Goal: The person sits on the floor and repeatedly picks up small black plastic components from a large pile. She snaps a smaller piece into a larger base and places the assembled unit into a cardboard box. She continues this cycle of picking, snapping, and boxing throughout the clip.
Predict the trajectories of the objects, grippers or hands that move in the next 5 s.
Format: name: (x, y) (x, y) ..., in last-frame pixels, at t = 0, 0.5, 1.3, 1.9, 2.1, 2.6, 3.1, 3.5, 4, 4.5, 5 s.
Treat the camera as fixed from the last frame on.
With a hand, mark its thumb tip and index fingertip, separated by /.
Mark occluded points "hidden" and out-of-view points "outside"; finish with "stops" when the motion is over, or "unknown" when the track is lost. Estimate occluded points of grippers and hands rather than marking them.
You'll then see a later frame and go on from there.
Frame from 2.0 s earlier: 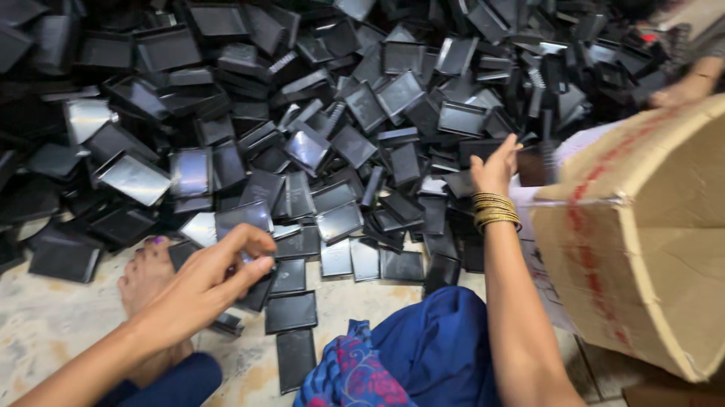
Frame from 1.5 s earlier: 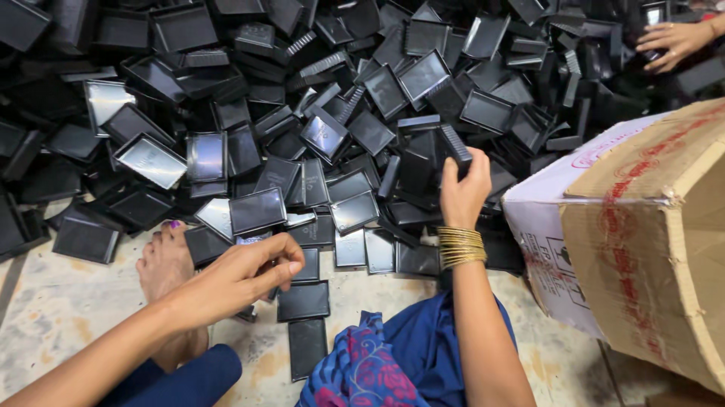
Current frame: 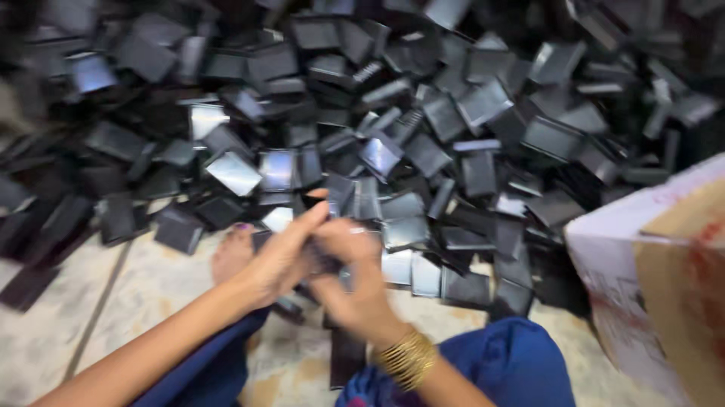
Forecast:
black ribbed plastic base: (323, 251) (304, 234) (330, 218) (334, 228) (331, 228) (332, 225) (340, 220) (335, 209) (337, 222) (647, 223) hidden
black plastic lid: hidden (403, 208) (350, 225) (359, 217) (347, 223) (343, 224) (343, 222) (339, 212) (340, 225) (647, 226) hidden
left hand: (320, 212)/(336, 209) (294, 186)/(315, 189) (337, 201)/(336, 198) (337, 199)/(338, 182) (331, 196)/(337, 180) (335, 199)/(337, 182) (326, 187)/(343, 164) (333, 190)/(313, 202) (332, 194)/(326, 216) (336, 206)/(339, 216) (324, 213)/(323, 209)
right hand: (333, 274)/(350, 228) (401, 241)/(401, 233) (342, 242)/(349, 224) (350, 233)/(369, 192) (339, 239)/(362, 187) (335, 241)/(354, 193) (342, 245)/(359, 194) (349, 243)/(346, 208) (352, 243)/(343, 222) (629, 255)/(595, 225) (418, 226)/(412, 227)

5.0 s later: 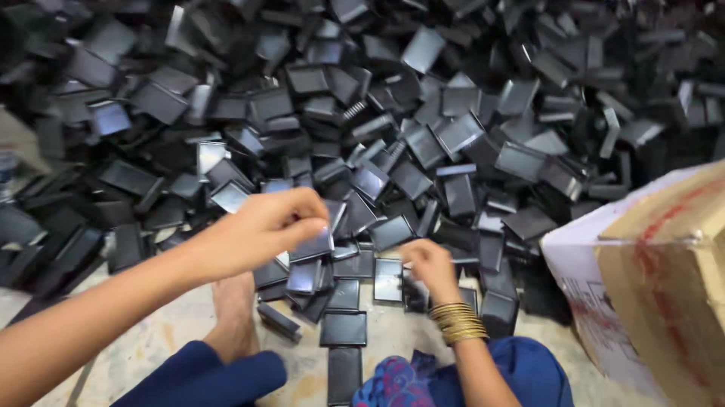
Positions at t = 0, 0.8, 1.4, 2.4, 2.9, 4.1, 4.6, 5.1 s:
black ribbed plastic base: hidden hidden (459, 193) (318, 239) (328, 241) (320, 244) (317, 261) (664, 227)
black plastic lid: hidden hidden hidden (367, 222) (341, 238) (323, 243) (317, 261) (664, 227)
left hand: (316, 230)/(316, 228) (283, 274)/(290, 277) (282, 286)/(288, 290) (323, 204)/(334, 196) (335, 210)/(333, 197) (321, 202)/(318, 201) (313, 252)/(296, 253) (314, 271)/(323, 245)
right hand: (405, 245)/(400, 247) (382, 229)/(392, 206) (464, 203)/(478, 207) (399, 207)/(388, 212) (338, 253)/(349, 216) (324, 263)/(336, 224) (329, 292)/(333, 269) (605, 268)/(567, 232)

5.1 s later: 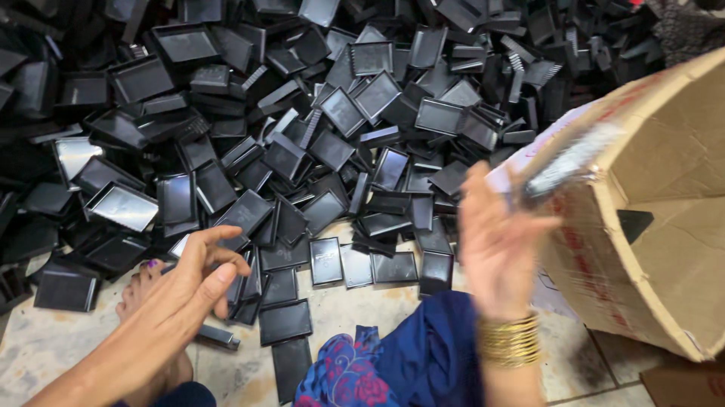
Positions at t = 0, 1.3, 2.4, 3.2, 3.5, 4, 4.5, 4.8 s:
black ribbed plastic base: hidden (209, 251) (218, 257) (181, 247) (190, 244) (203, 251) (207, 249) (207, 272)
black plastic lid: hidden hidden (248, 233) (227, 247) (201, 245) (225, 238) (216, 246) (210, 271)
left hand: (228, 272)/(237, 239) (176, 244)/(181, 229) (203, 224)/(223, 229) (173, 203)/(148, 165) (164, 207)/(185, 189) (173, 208)/(197, 186) (169, 206)/(197, 179) (160, 199)/(171, 239)
right hand: (520, 212)/(484, 182) (310, 196)/(306, 181) (259, 216)/(244, 209) (239, 248)/(220, 237) (223, 270)/(223, 229) (229, 262)/(244, 195) (210, 279)/(224, 198) (208, 302)/(210, 255)

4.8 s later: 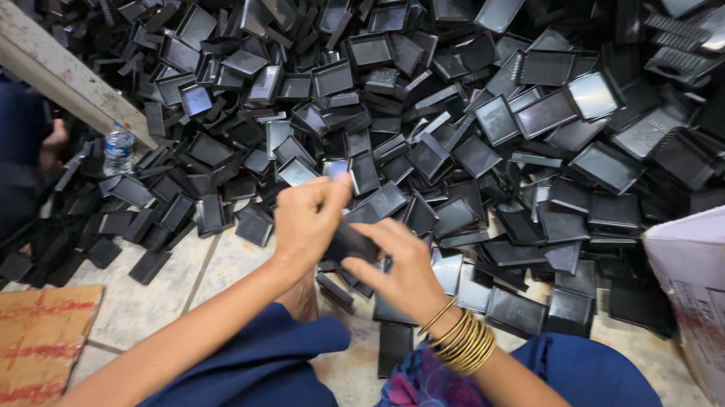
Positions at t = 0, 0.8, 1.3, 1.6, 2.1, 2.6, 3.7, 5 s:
black ribbed plastic base: hidden hidden (537, 164) (494, 194) (461, 220) (343, 230) (367, 229) outside
black plastic lid: hidden hidden hidden hidden hidden (425, 207) (381, 225) outside
left hand: (333, 176)/(331, 209) (343, 260)/(345, 244) (316, 217)/(324, 261) (360, 232)/(355, 262) (386, 241)/(356, 206) (318, 193)/(356, 194) (361, 195)/(382, 183) (390, 228)/(384, 223)
right hand: (348, 267)/(356, 229) (574, 196)/(582, 172) (532, 176)/(546, 140) (496, 201)/(509, 190) (462, 213)/(478, 201) (416, 215)/(425, 196) (378, 245)/(404, 190) (695, 254)/(674, 274)

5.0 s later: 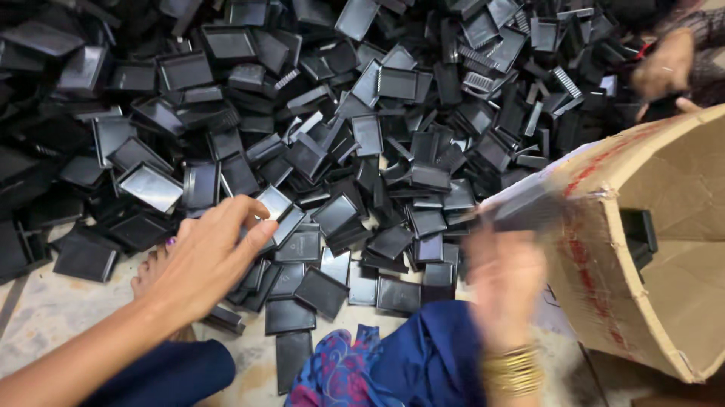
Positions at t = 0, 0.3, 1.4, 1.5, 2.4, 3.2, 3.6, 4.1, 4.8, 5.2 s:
black ribbed plastic base: (523, 210) (668, 229) hidden hidden hidden hidden hidden hidden hidden hidden
black plastic lid: (523, 210) (668, 229) hidden hidden hidden hidden hidden hidden hidden hidden
black ribbed plastic base: hidden hidden (170, 257) (175, 257) (202, 243) (232, 234) (235, 248) (431, 208) hidden hidden
black plastic lid: hidden hidden (326, 221) (329, 217) (269, 207) (240, 233) (238, 248) (431, 208) hidden hidden
black ribbed plastic base: hidden hidden hidden hidden hidden hidden hidden hidden (336, 128) (340, 192)
left hand: (270, 229)/(263, 225) (231, 291)/(226, 290) (131, 209)/(182, 212) (135, 212)/(192, 214) (172, 204)/(204, 194) (219, 207)/(234, 189) (203, 182)/(203, 210) (219, 187)/(242, 198) (161, 251)/(172, 259) (208, 240)/(203, 232)
right hand: (506, 216)/(496, 233) (459, 173)/(480, 148) (341, 225)/(327, 210) (342, 228)/(338, 215) (277, 234)/(289, 196) (231, 265)/(246, 201) (235, 268)/(241, 229) (422, 248)/(416, 242) (319, 137)/(331, 127) (344, 172)/(340, 165)

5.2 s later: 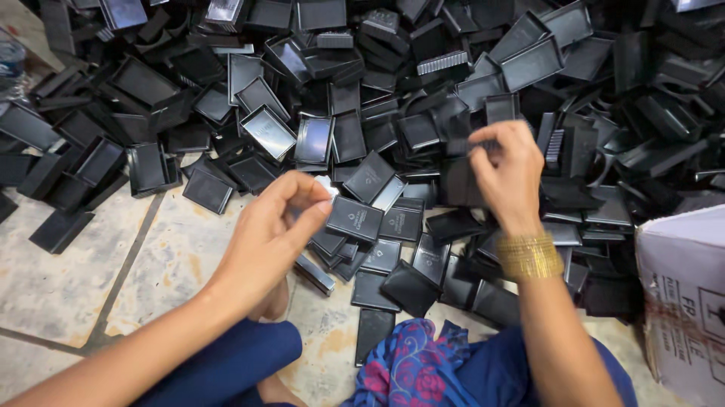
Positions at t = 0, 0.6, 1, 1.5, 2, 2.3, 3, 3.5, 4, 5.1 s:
black ribbed plastic base: (462, 175) (305, 197) (313, 189) (344, 192) (335, 231) (456, 237) hidden hidden hidden hidden
black plastic lid: (355, 219) (349, 216) (361, 170) (354, 193) (335, 233) (456, 237) hidden hidden hidden hidden
black ribbed plastic base: hidden hidden hidden hidden hidden hidden hidden (381, 84) (370, 231) (309, 201)
left hand: (329, 210)/(323, 198) (297, 168)/(314, 167) (298, 151)/(320, 137) (343, 166)/(354, 145) (329, 148)/(308, 185) (392, 181)/(361, 192) (330, 353)/(318, 336) (345, 310)/(332, 299) (369, 205)/(345, 169) (291, 156)/(323, 152)
right hand: (473, 153)/(471, 144) (353, 241)/(364, 217) (360, 213)/(378, 159) (331, 233)/(369, 158) (333, 266)/(341, 219) (463, 272)/(462, 238) (344, 110)/(330, 35) (394, 151)/(387, 111) (369, 251)/(379, 216) (404, 225)/(433, 200)

